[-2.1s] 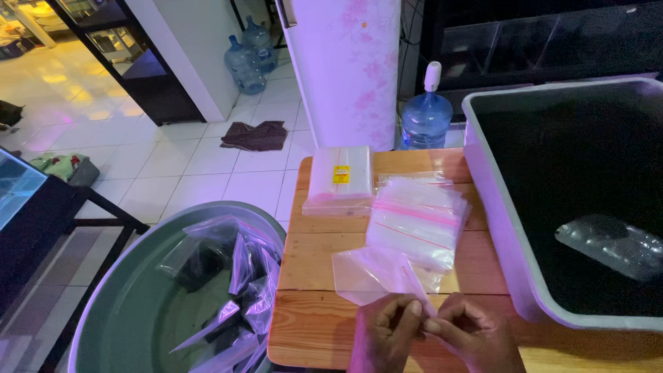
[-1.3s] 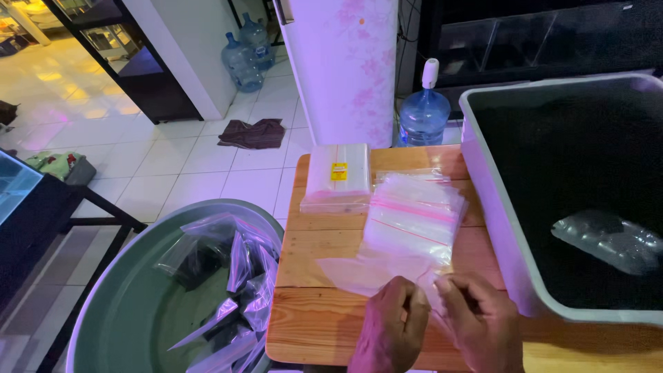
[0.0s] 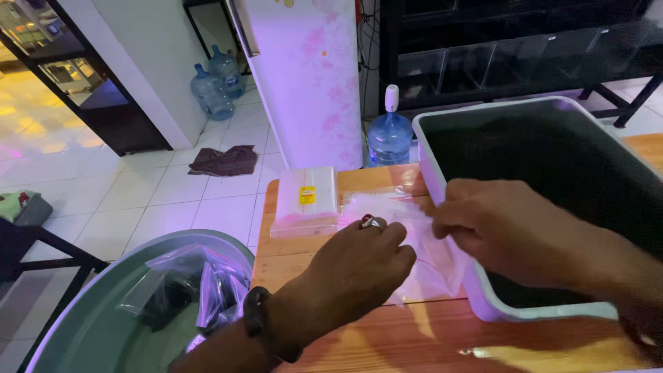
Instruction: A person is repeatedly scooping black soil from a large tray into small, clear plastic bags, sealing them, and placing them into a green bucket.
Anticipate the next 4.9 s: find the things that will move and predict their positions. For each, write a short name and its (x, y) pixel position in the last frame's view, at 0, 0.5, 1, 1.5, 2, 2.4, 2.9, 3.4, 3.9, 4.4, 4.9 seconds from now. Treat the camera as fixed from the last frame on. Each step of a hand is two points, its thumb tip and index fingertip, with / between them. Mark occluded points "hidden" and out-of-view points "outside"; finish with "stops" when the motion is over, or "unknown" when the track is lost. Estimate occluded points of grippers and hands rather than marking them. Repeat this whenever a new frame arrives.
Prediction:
clear plastic zip bag: (425, 257) (436, 273) (435, 258) (432, 236) (454, 242) (466, 240) (479, 234) (467, 237) stops
cut plastic bottle scoop: (543, 245) (543, 245) (536, 240) (547, 182) (513, 218) (565, 186) (542, 189) (504, 191) (544, 183) (533, 201) (513, 216)
left hand: (389, 262)/(389, 267) (432, 248)/(410, 234) (427, 237)/(407, 226) (420, 216)/(404, 218) (409, 213)/(421, 222) (439, 197)/(454, 202) (452, 199)/(465, 207) (463, 202)/(455, 207) (458, 211)/(445, 215) (451, 208)/(438, 218) (456, 214)/(448, 217)
right hand: (454, 232)/(439, 240) (484, 210)/(463, 219) (542, 270)/(544, 236) (570, 187)/(541, 166) (520, 243)/(497, 213) (570, 223)/(547, 181) (560, 219)/(526, 166) (527, 215)/(483, 170) (564, 220)/(539, 164) (555, 214)/(526, 185) (522, 241)/(504, 215)

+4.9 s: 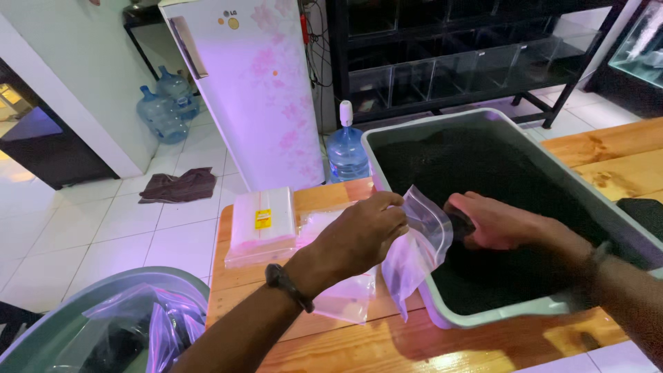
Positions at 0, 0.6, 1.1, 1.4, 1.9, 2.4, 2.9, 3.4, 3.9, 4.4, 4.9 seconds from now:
clear plastic zip bag: (416, 249) (419, 251) (415, 258) (411, 260) (413, 253) (413, 255) (414, 256) (415, 258) (411, 262) (410, 258) (410, 255)
cut plastic bottle scoop: (459, 223) (490, 188) (448, 205) (446, 201) (495, 217) (463, 241) (470, 229) (492, 207) (440, 210) (466, 200) (457, 232)
left hand: (404, 229)/(397, 232) (405, 225)/(399, 233) (407, 228)/(413, 223) (399, 230)/(394, 236) (397, 228)/(388, 236) (398, 230)/(394, 235) (399, 231)/(391, 239) (404, 232)/(400, 237) (400, 233)/(400, 233) (394, 231)/(385, 242) (394, 231)/(387, 240)
right hand: (469, 246)/(451, 222) (500, 223)/(479, 180) (459, 235)/(426, 183) (468, 230)/(434, 179) (518, 239)/(486, 201) (483, 260)/(457, 237) (486, 260)/(458, 221) (512, 243)/(490, 195) (473, 228)/(423, 189) (492, 230)/(461, 181) (473, 252)/(456, 227)

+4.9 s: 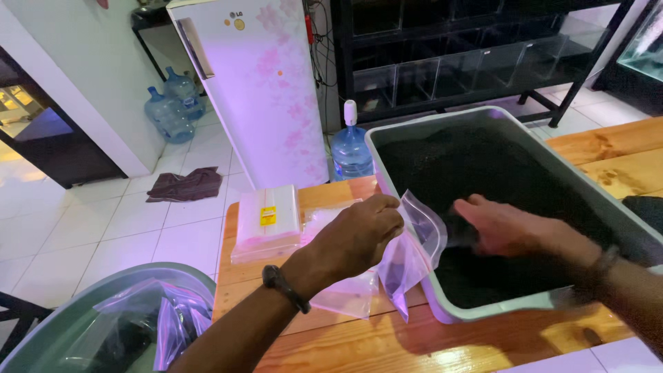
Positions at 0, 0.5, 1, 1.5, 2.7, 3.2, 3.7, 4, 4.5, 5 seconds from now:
cut plastic bottle scoop: (460, 230) (462, 228) (485, 191) (436, 209) (491, 231) (501, 198) (439, 214) (469, 206) (532, 207) (504, 220)
left hand: (397, 228)/(390, 236) (401, 230)/(393, 238) (402, 229)/(393, 236) (400, 231)/(395, 235) (405, 233)/(396, 241) (403, 233)/(397, 240) (404, 234)/(410, 231) (401, 233)/(391, 243) stops
right hand: (476, 249)/(459, 225) (477, 256)/(452, 225) (504, 227)/(486, 171) (472, 211)/(420, 190) (509, 257)/(483, 223) (521, 235)/(504, 185) (479, 219)/(424, 190) (499, 231)/(467, 182) (553, 223)/(533, 193) (511, 241)/(489, 211)

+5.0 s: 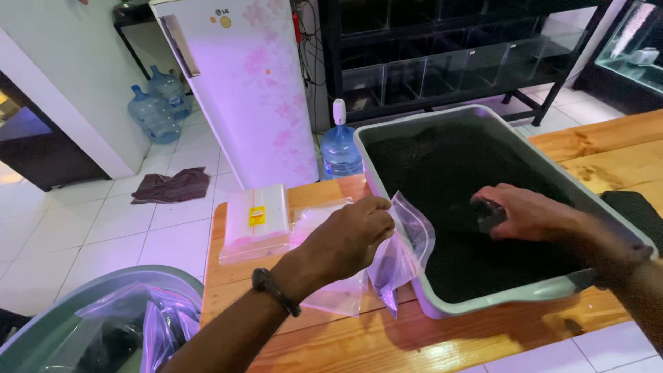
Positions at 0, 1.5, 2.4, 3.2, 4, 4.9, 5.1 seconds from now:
cut plastic bottle scoop: (489, 216) (451, 207) (458, 233) (448, 210) (492, 203) (480, 206) (484, 200)
right hand: (496, 236)/(474, 207) (477, 231)/(441, 186) (478, 255)/(452, 224) (473, 230)/(436, 189) (517, 226)/(489, 184) (488, 236)/(468, 199) (496, 233)/(474, 186)

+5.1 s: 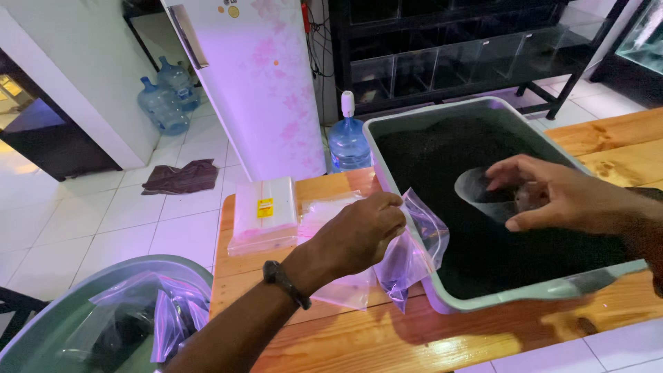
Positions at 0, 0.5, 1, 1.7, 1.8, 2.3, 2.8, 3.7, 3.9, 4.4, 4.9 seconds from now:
cut plastic bottle scoop: (497, 194) (437, 209) (499, 200) (484, 233) (493, 226) (493, 200) (431, 206) (484, 227) (485, 224) (511, 201) (453, 209)
right hand: (510, 229)/(487, 180) (472, 218)/(428, 186) (530, 222)/(505, 177) (509, 251)/(477, 227) (517, 251)/(484, 217) (513, 234)/(496, 187) (466, 214)/(416, 188) (497, 240)/(475, 219) (510, 243)/(482, 211) (517, 232)/(497, 190) (476, 232)/(439, 188)

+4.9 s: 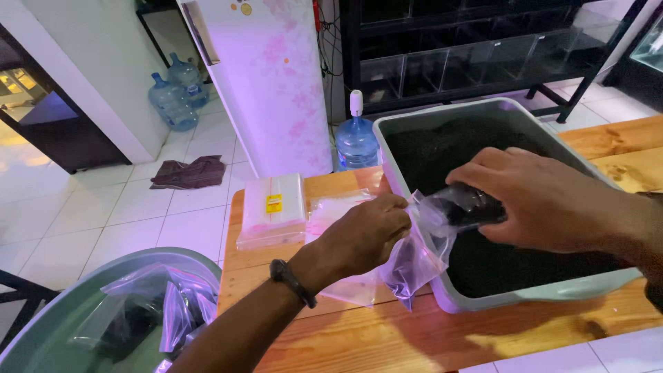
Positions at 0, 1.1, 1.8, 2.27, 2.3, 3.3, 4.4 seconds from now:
clear plastic zip bag: (417, 252) (417, 250) (417, 251) (417, 253) (416, 253) (412, 251) (357, 270)
cut plastic bottle scoop: (463, 207) (477, 235) (518, 207) (455, 216) (453, 218) (487, 222) (487, 222)
left hand: (404, 228)/(394, 237) (404, 231)/(398, 239) (406, 230)/(398, 239) (408, 233)/(404, 238) (408, 233)/(405, 238) (404, 232)/(411, 193) (321, 236)/(321, 238)
right hand: (486, 232)/(450, 187) (500, 250)/(477, 225) (531, 238)/(509, 193) (488, 226)/(443, 196) (485, 224)/(437, 202) (448, 299)/(458, 251) (422, 252)/(420, 246)

